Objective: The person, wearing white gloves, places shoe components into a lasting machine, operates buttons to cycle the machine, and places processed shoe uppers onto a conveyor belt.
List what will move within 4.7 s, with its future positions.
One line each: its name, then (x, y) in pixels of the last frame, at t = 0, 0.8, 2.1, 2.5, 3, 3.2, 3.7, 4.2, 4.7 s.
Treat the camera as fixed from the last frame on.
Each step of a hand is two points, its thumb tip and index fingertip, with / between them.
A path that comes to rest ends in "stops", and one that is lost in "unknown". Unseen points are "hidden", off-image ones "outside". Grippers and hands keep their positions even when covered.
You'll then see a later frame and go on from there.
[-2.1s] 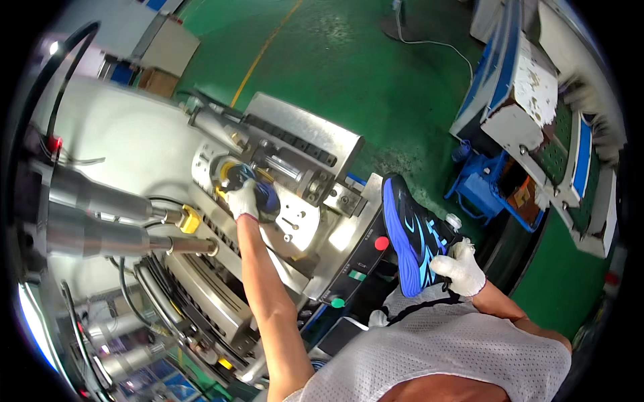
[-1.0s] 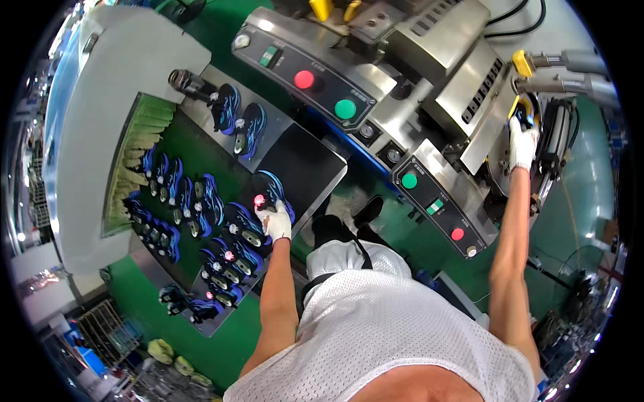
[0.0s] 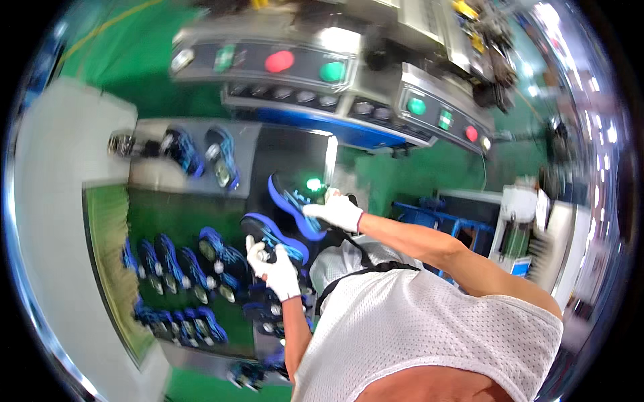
black and blue sneaker: (298, 206) (518, 283) hidden hidden hidden hidden hidden hidden hidden
black and blue sneaker: (274, 241) (534, 230) hidden hidden hidden hidden hidden hidden hidden
black and blue sneaker: (223, 253) hidden (225, 258) (214, 239) (380, 114) (418, 49) (410, 62) (405, 32) outside
black and blue sneaker: hidden hidden hidden hidden outside outside outside outside (251, 180)
left hand: (279, 248)/(262, 244) (526, 238)/(537, 223) (232, 253)/(215, 259) (258, 247)/(247, 227) (243, 62)/(218, 11) outside outside outside (268, 186)/(247, 180)
right hand: (305, 213)/(323, 201) (510, 282)/(508, 296) (400, 194)/(404, 178) (267, 239)/(233, 212) (401, 132)/(390, 135) (440, 77)/(402, 64) (436, 86)/(404, 69) (416, 40)/(397, 39) outside

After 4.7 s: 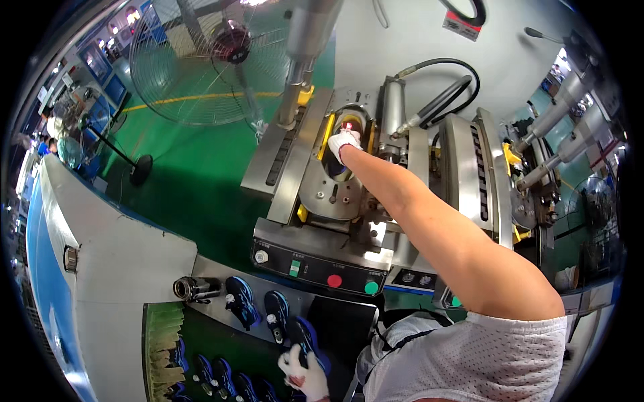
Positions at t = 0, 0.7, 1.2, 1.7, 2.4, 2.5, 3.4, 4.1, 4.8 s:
black and blue sneaker: hidden hidden hidden hidden hidden hidden (505, 194) (509, 200) (325, 368)
black and blue sneaker: (307, 345) (319, 389) stops
black and blue sneaker: (238, 395) (238, 395) (245, 387) outside (530, 310) (541, 301) (549, 295) (554, 283) (505, 182)
left hand: (320, 351)/(303, 344) (318, 396)/(301, 397) (264, 386)/(247, 380) (270, 398)/(256, 387) (501, 310)/(493, 276) (512, 284)/(510, 254) (504, 199)/(490, 182) (501, 199)/(491, 187) (331, 370)/(308, 373)
right hand: (368, 130)/(370, 129) (366, 251)/(359, 219) (380, 316)/(378, 284) (348, 381)/(347, 352) (514, 329)/(501, 324) (520, 321)/(512, 311) (531, 311)/(525, 298) (528, 301)/(523, 294) (488, 184)/(490, 188)

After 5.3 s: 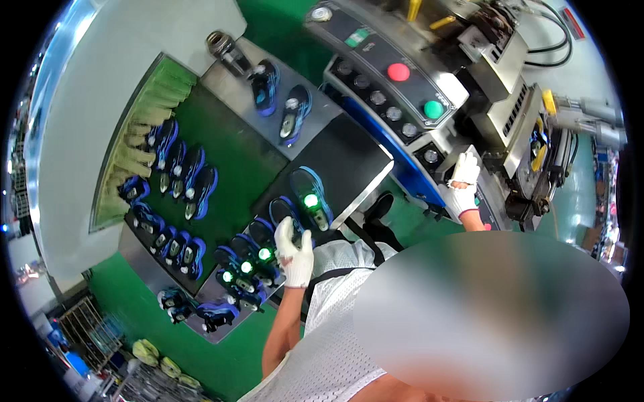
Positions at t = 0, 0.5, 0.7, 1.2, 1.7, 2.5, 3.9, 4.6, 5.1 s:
black and blue sneaker: (312, 198) (311, 201) (310, 201) (437, 283) (439, 387) (483, 369) hidden hidden hidden
black and blue sneaker: (286, 218) (289, 222) (285, 220) (445, 280) (483, 365) hidden hidden hidden hidden
black and blue sneaker: (200, 193) (200, 193) (200, 193) hidden hidden (205, 176) (483, 164) (504, 133) (497, 152)
left hand: (309, 231)/(286, 217) (305, 239)/(292, 225) (288, 233)/(273, 217) (420, 277)/(437, 258) (477, 357)/(492, 350) (232, 144)/(227, 143) (378, 124)/(373, 90) (431, 15)/(441, 8) (443, 1)/outside
right hand: (443, 180)/(457, 156) (315, 224)/(324, 199) (310, 219)/(327, 199) (427, 290)/(410, 295) (442, 379)/(432, 390) (426, 264)/(426, 262) (515, 203)/(486, 156) (538, 158)/(514, 119) (525, 161)/(503, 142)

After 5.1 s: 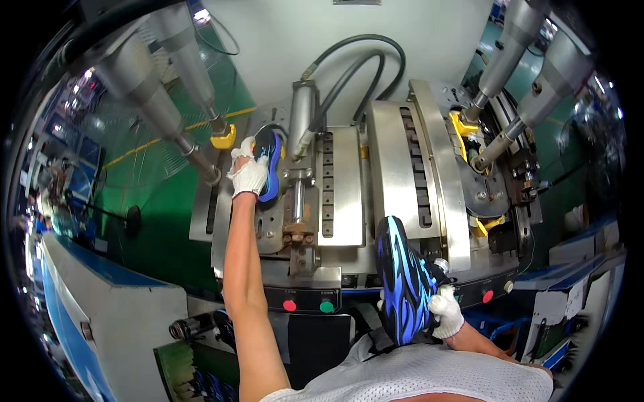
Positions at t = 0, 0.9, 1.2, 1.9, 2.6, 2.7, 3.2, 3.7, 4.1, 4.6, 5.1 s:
black and blue sneaker: (266, 163) (313, 393) (315, 397) stops
black and blue sneaker: hidden hidden hidden hidden hidden hidden (457, 163) (457, 163) (429, 169) (419, 280) (333, 389)
black and blue sneaker: (408, 281) (284, 144) (263, 181) hidden hidden hidden hidden hidden hidden hidden hidden
black and blue sneaker: hidden hidden outside outside outside outside (517, 329) (555, 287) (557, 281) (474, 189) (453, 144)
left hand: (264, 160)/(251, 141) (327, 392)/(314, 396) (328, 393)/(318, 398) outside outside (303, 398)/(293, 400) (449, 285)/(448, 256) (459, 181)/(441, 163) (440, 163)/(420, 154) (420, 294)/(401, 271) (339, 394)/(321, 398)
right hand: (425, 301)/(402, 278) (272, 150)/(276, 149) (252, 200)/(253, 179) (368, 316)/(353, 288) outside/(285, 396) (308, 401)/(292, 387) (492, 332)/(481, 316) (522, 305)/(510, 288) (509, 321)/(508, 298) (477, 193)/(479, 191) (445, 150)/(454, 144)

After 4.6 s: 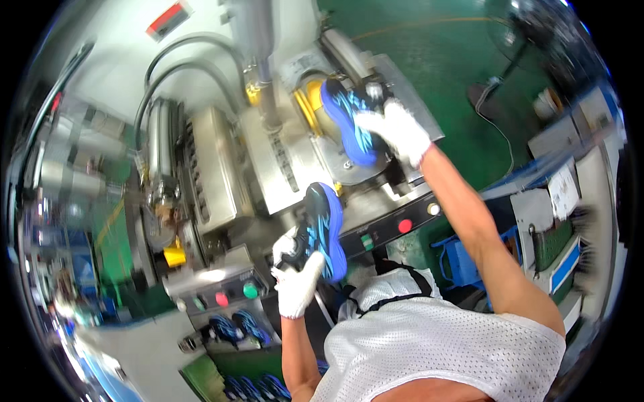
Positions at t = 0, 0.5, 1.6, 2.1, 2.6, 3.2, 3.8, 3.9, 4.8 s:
black and blue sneaker: (320, 233) (317, 355) (300, 352) stops
black and blue sneaker: (354, 121) (355, 79) hidden hidden (245, 145) hidden hidden hidden hidden
black and blue sneaker: (268, 379) (268, 379) (266, 376) (255, 372) (279, 277) (292, 275) (276, 256) (275, 249) (264, 301)
left hand: (323, 248)/(300, 229) (324, 358)/(314, 365) (276, 378)/(266, 381) (238, 393)/(234, 359) (201, 325)/(161, 300) (284, 388)/(256, 379) (278, 389)/(274, 389) (277, 386)/(273, 386) (314, 349)/(297, 352)
right hand: (366, 123)/(379, 118) (347, 89)/(358, 79) (322, 309)/(306, 284) (270, 357)/(267, 355) (311, 283)/(295, 264) (327, 273)/(307, 262) (325, 279)/(312, 265) (328, 277)/(314, 264) (285, 292)/(267, 271)

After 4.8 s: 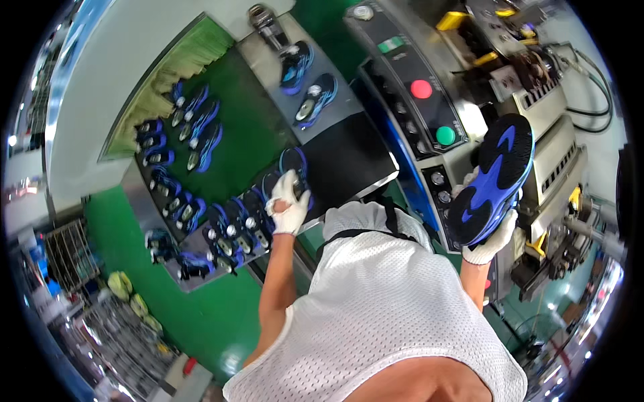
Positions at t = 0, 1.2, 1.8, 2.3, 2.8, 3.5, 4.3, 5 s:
black and blue sneaker: hidden (499, 39) (481, 29) (344, 158) (238, 265) (199, 247) hidden hidden
black and blue sneaker: (491, 181) (546, 198) (556, 99) (476, 35) (477, 43) (473, 40) hidden hidden
black and blue sneaker: (190, 214) (190, 214) (190, 214) (190, 214) (190, 214) (190, 214) (219, 172) (478, 318)
left hand: (304, 193)/(292, 175) (485, 47)/(499, 35) (470, 32)/(469, 1) (338, 172)/(316, 151) (243, 269)/(224, 273) (210, 248)/(199, 247) (229, 184)/(220, 178) (543, 216)/(549, 192)
right hand: (516, 214)/(493, 167) (502, 222)/(498, 196) (525, 112)/(520, 106) (470, 36)/(473, 40) (456, 41)/(468, 29) (412, 171)/(433, 145) (281, 236)/(300, 199) (467, 327)/(464, 314)

